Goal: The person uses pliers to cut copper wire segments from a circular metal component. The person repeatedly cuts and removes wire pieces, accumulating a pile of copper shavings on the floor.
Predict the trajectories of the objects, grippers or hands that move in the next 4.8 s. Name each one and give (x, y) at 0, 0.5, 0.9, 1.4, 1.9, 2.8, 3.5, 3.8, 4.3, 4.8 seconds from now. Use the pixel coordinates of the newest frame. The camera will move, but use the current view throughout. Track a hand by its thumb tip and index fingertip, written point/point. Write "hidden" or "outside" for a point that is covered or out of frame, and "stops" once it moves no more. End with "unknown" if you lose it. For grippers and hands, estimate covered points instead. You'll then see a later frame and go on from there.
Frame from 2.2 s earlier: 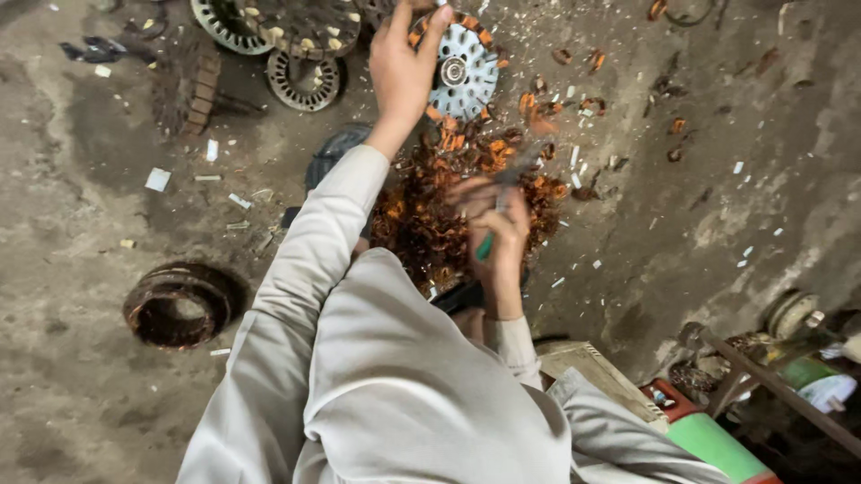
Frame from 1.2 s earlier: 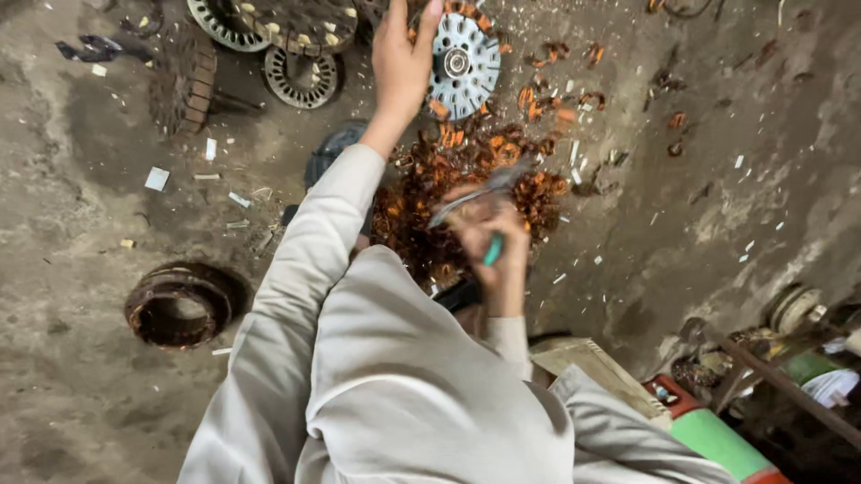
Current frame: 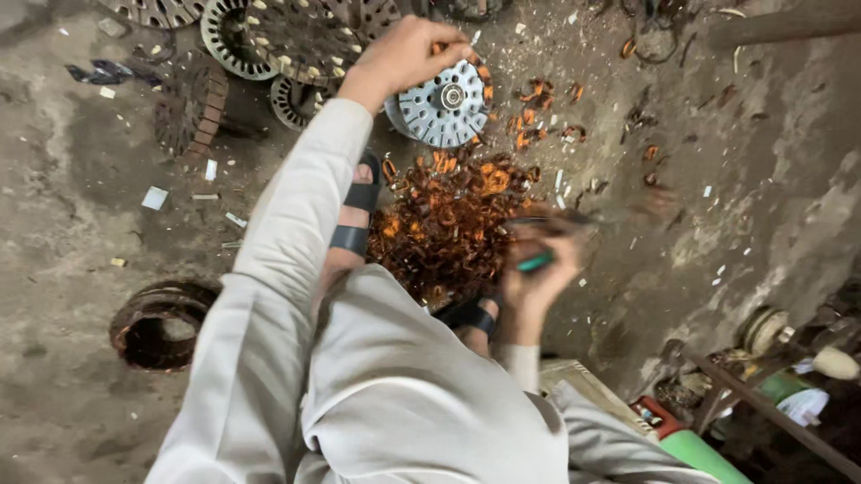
round silver slotted motor stator with copper coils: (447, 98) (445, 112) (449, 113) (437, 112) (442, 108) stops
green-handled long-nose pliers: (554, 231) (469, 210) (500, 207) (484, 191) (467, 203) (474, 189) (456, 190) (443, 201) (451, 199) (487, 191)
left hand: (463, 44)/(458, 29) (471, 80)/(455, 55) (460, 67)/(430, 56) (472, 82)/(448, 60) (476, 80)/(451, 58) (481, 75)/(459, 48) (475, 75)/(448, 49) (476, 76)/(449, 50) (480, 76)/(453, 56) (481, 83)/(458, 58)
right hand: (552, 230)/(554, 214) (473, 248)/(455, 221) (490, 246)/(478, 223) (482, 234)/(471, 219) (472, 241)/(460, 225) (485, 210)/(483, 202) (454, 226)/(451, 222) (428, 233)/(424, 218) (439, 235)/(438, 221) (492, 223)/(487, 211)

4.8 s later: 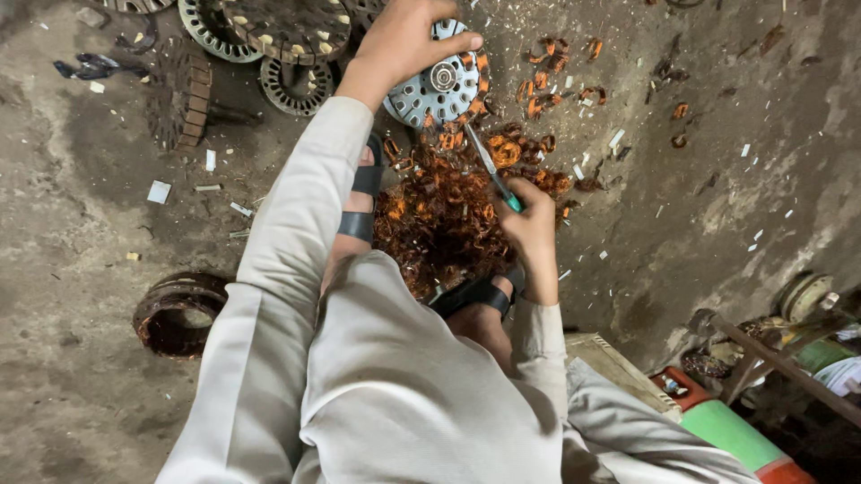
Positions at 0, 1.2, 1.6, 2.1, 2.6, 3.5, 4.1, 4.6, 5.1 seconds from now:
green-handled long-nose pliers: (491, 168) (486, 154) (484, 156) (442, 185) (463, 185) (456, 173) (448, 172) (440, 179) (472, 196)
left hand: (478, 47)/(452, 18) (475, 56)/(448, 32) (484, 58)/(457, 25) (474, 62)/(445, 22) (442, 34)/(402, 27) (441, 32)/(405, 29) (440, 22)/(402, 5) (446, 23)/(415, 17) (467, 54)/(444, 26)
right hand: (497, 202)/(492, 190) (491, 174)/(490, 169) (498, 192)/(490, 181) (425, 212)/(425, 198) (455, 202)/(456, 167) (460, 216)/(452, 205) (428, 214)/(422, 193) (438, 221)/(436, 198) (484, 234)/(470, 212)

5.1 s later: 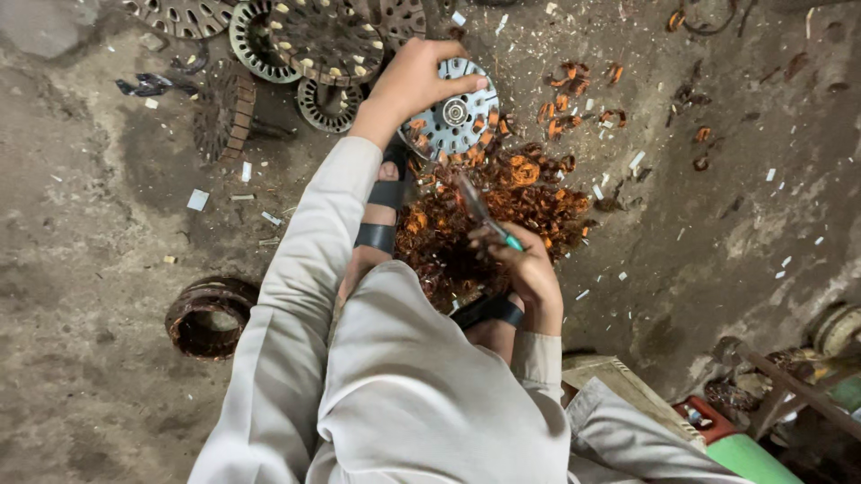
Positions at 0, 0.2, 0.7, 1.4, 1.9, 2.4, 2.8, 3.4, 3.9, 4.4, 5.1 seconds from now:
green-handled long-nose pliers: (483, 215) (499, 205) (497, 201) (498, 204) (500, 191) (498, 193) (484, 196) (483, 192) (461, 202) (464, 211) (490, 187)
left hand: (481, 84)/(460, 59) (481, 85)/(455, 60) (469, 81)/(450, 64) (471, 84)/(451, 66) (469, 85)/(449, 66) (468, 84)/(450, 64) (464, 80)/(444, 56) (466, 82)/(447, 60) (465, 77)/(447, 56) stops
right hand: (493, 252)/(480, 231) (504, 243)/(493, 223) (509, 240)/(499, 219) (507, 241)/(494, 219) (511, 217)/(499, 208) (520, 225)/(507, 201) (484, 215)/(478, 199) (494, 225)/(493, 205) (445, 254)/(440, 222) (465, 249)/(457, 225) (506, 216)/(503, 206)

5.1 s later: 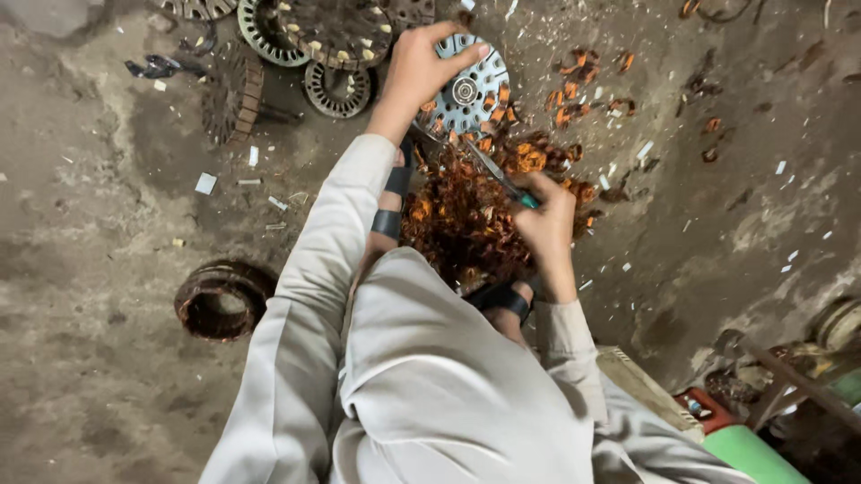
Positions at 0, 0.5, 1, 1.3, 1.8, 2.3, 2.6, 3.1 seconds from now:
round silver slotted motor stator with copper coils: (464, 90) (466, 94) (463, 91) (463, 91) (449, 110) (444, 109) (445, 112) (455, 106)
green-handled long-nose pliers: (499, 175) (486, 181) (435, 179) (472, 185) (494, 207) (491, 197) (492, 187) (491, 173)
left hand: (482, 55)/(461, 35) (477, 56)/(458, 38) (480, 54)/(462, 39) (481, 54)/(465, 39) (475, 74)/(467, 55) (457, 80)/(454, 56) (458, 85)/(452, 60) (465, 81)/(460, 57)
right hand: (514, 204)/(512, 194) (492, 212)/(490, 195) (438, 237)/(436, 217) (462, 219)/(459, 207) (492, 240)/(489, 224) (497, 229)/(489, 217) (498, 206)/(493, 199) (493, 207)/(485, 199)

